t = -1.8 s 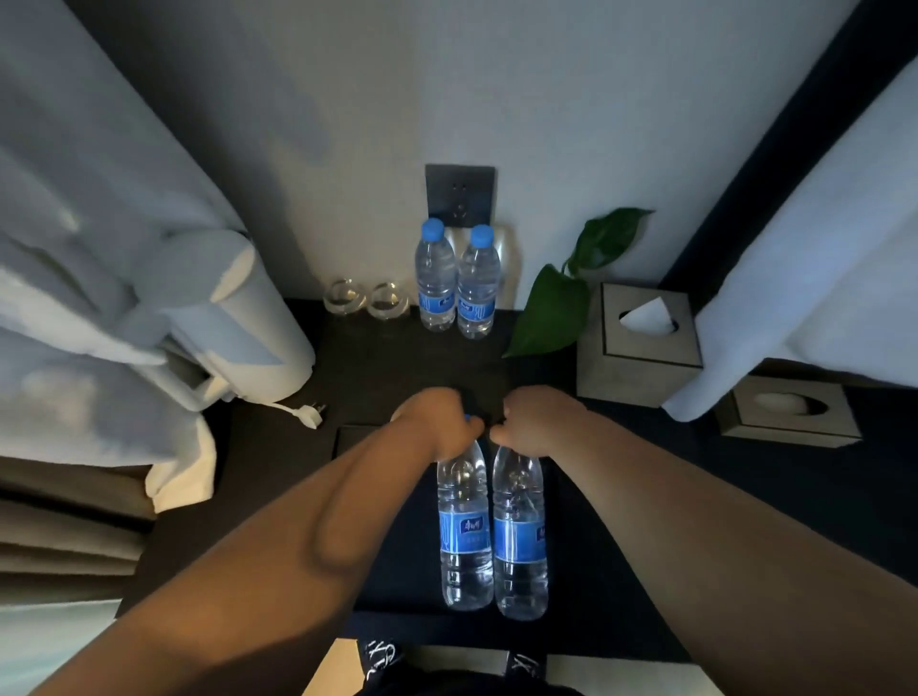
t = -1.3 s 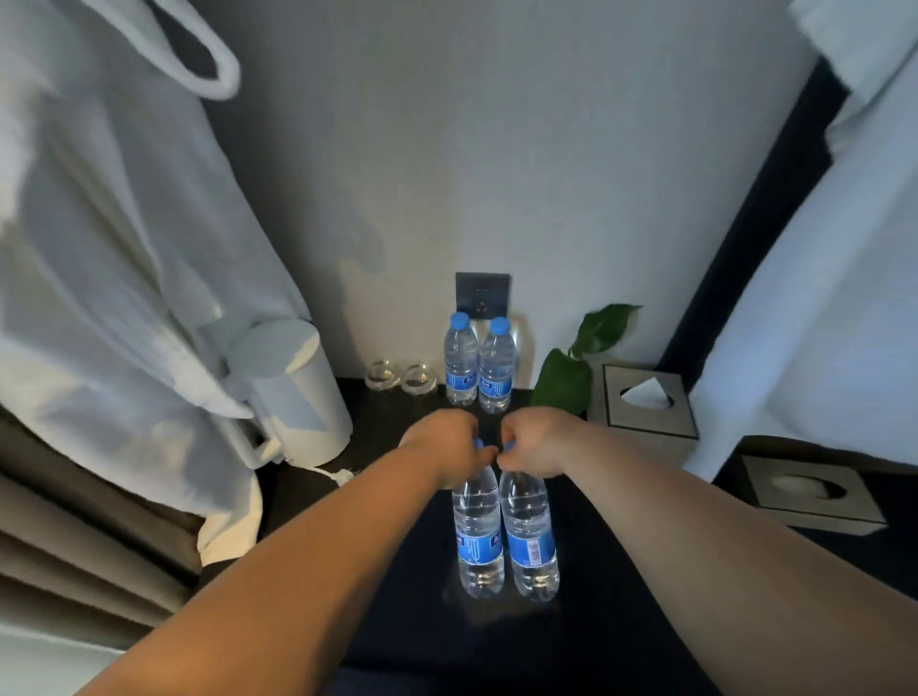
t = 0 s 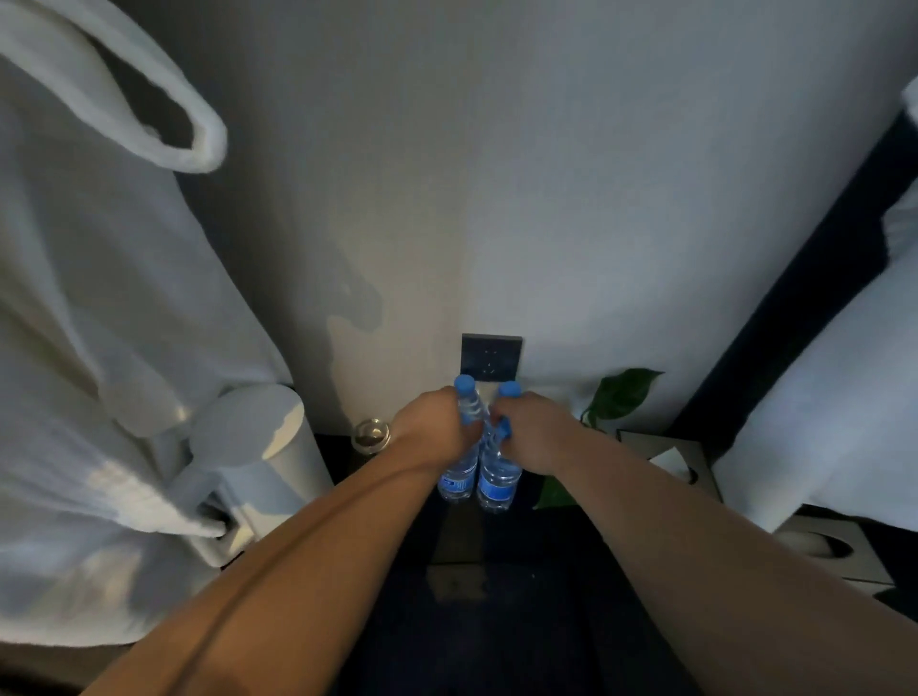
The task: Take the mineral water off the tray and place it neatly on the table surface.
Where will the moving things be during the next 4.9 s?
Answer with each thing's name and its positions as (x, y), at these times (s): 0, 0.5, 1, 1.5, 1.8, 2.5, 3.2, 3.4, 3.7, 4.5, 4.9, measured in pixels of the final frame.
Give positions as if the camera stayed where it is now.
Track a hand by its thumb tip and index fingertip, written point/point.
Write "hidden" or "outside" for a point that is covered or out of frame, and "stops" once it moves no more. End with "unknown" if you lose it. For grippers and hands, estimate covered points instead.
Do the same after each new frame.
clear water bottle with blue cap: (508, 395) (508, 395) (508, 395) (508, 395) (508, 395) (508, 395) (497, 427) stops
left hand: (474, 413)/(460, 418) (473, 420)/(453, 411) (460, 437)/(445, 411) (460, 430)/(468, 394) (456, 436)/(464, 418) (475, 406)/(464, 407) (471, 389)/(469, 375) (472, 387)/(469, 372) (472, 388)/(469, 376) (477, 386)/(458, 376) (470, 391)/(466, 369)
right hand: (501, 438)/(492, 420) (502, 442)/(497, 417) (509, 456)/(507, 397) (512, 438)/(514, 411) (513, 451)/(509, 414) (500, 410)/(509, 414) (501, 393)/(503, 380) stops

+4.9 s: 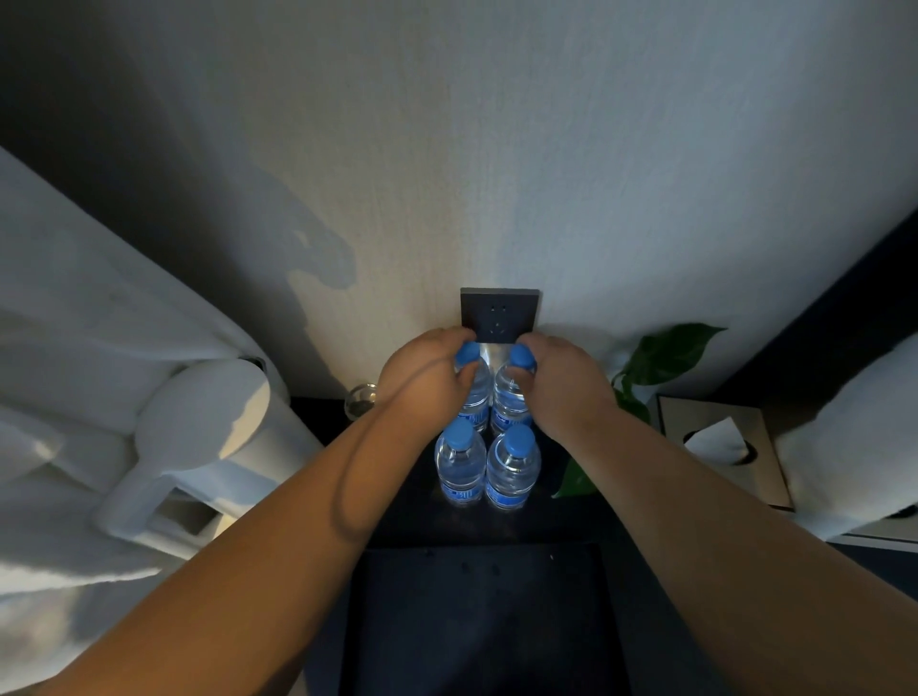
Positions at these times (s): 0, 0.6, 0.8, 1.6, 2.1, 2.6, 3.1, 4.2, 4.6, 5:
left hand: (474, 360)/(470, 330) (482, 357)/(466, 342) (475, 362)/(468, 342) (478, 353)/(456, 340) (479, 354)/(458, 353) (483, 350)/(458, 355) (487, 352)/(461, 341) stops

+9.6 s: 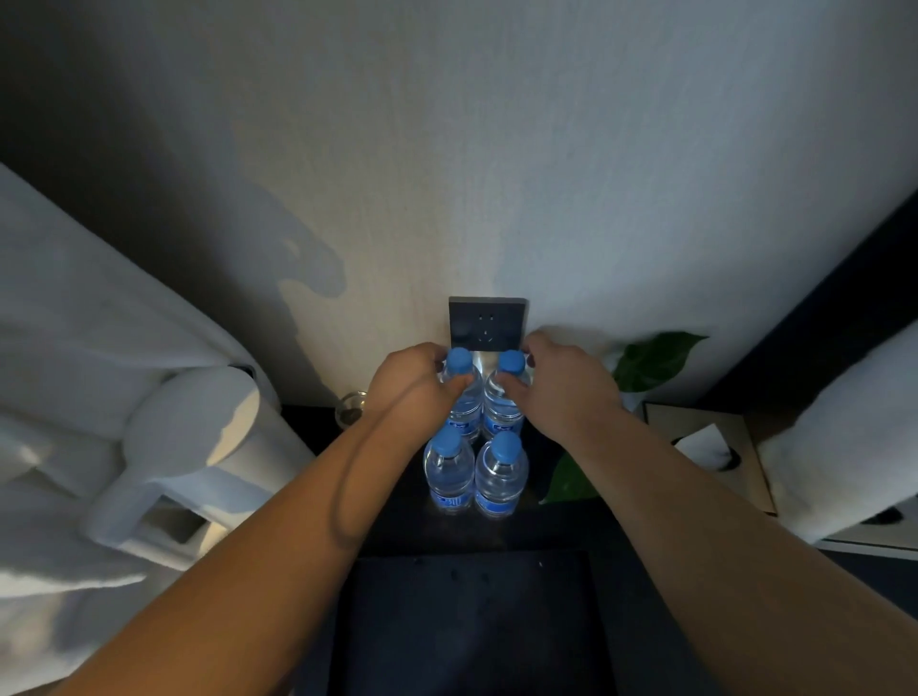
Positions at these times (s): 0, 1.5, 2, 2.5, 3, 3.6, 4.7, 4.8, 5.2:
left hand: (466, 372)/(447, 348) (445, 445)/(446, 425) (450, 441)/(435, 425) (454, 446)/(452, 419) (466, 434)/(436, 415) (447, 439)/(440, 423) (447, 437)/(458, 405) (450, 433)/(456, 405) (459, 436)/(449, 412)
right hand: (502, 368)/(525, 353) (511, 451)/(513, 445) (523, 453)/(514, 432) (502, 446)/(511, 423) (497, 438)/(523, 438) (504, 439)/(508, 427) (506, 437)/(509, 420) stops

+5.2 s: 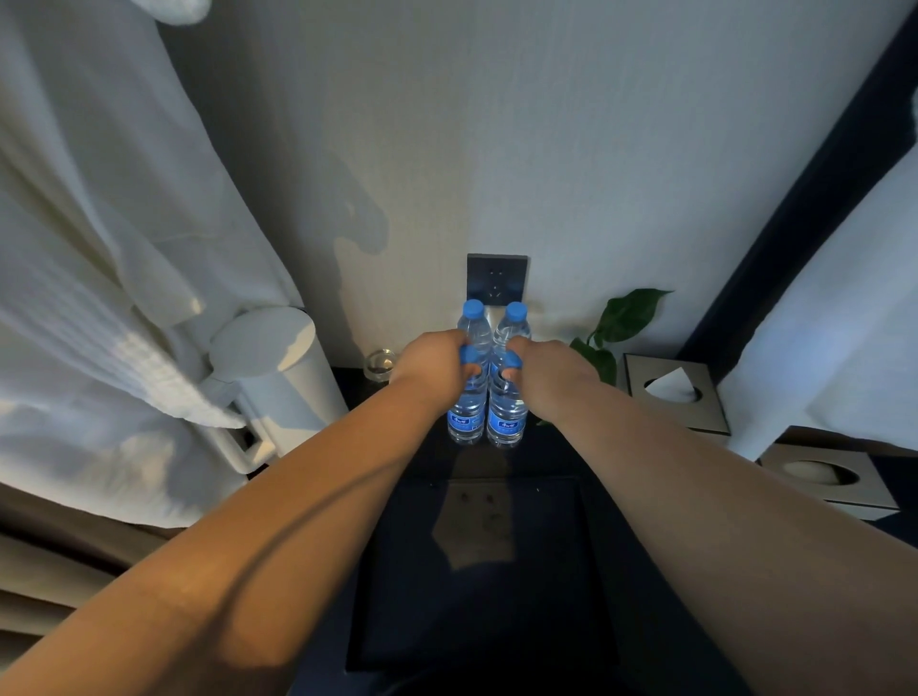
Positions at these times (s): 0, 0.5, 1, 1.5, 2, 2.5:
clear water bottle with blue cap: (468, 405) (467, 401) (467, 390) stops
right hand: (511, 366)/(513, 350) (507, 362)/(516, 347) (511, 350)/(518, 337) (510, 347)/(516, 325) (512, 350)/(519, 326) (508, 349)/(521, 333)

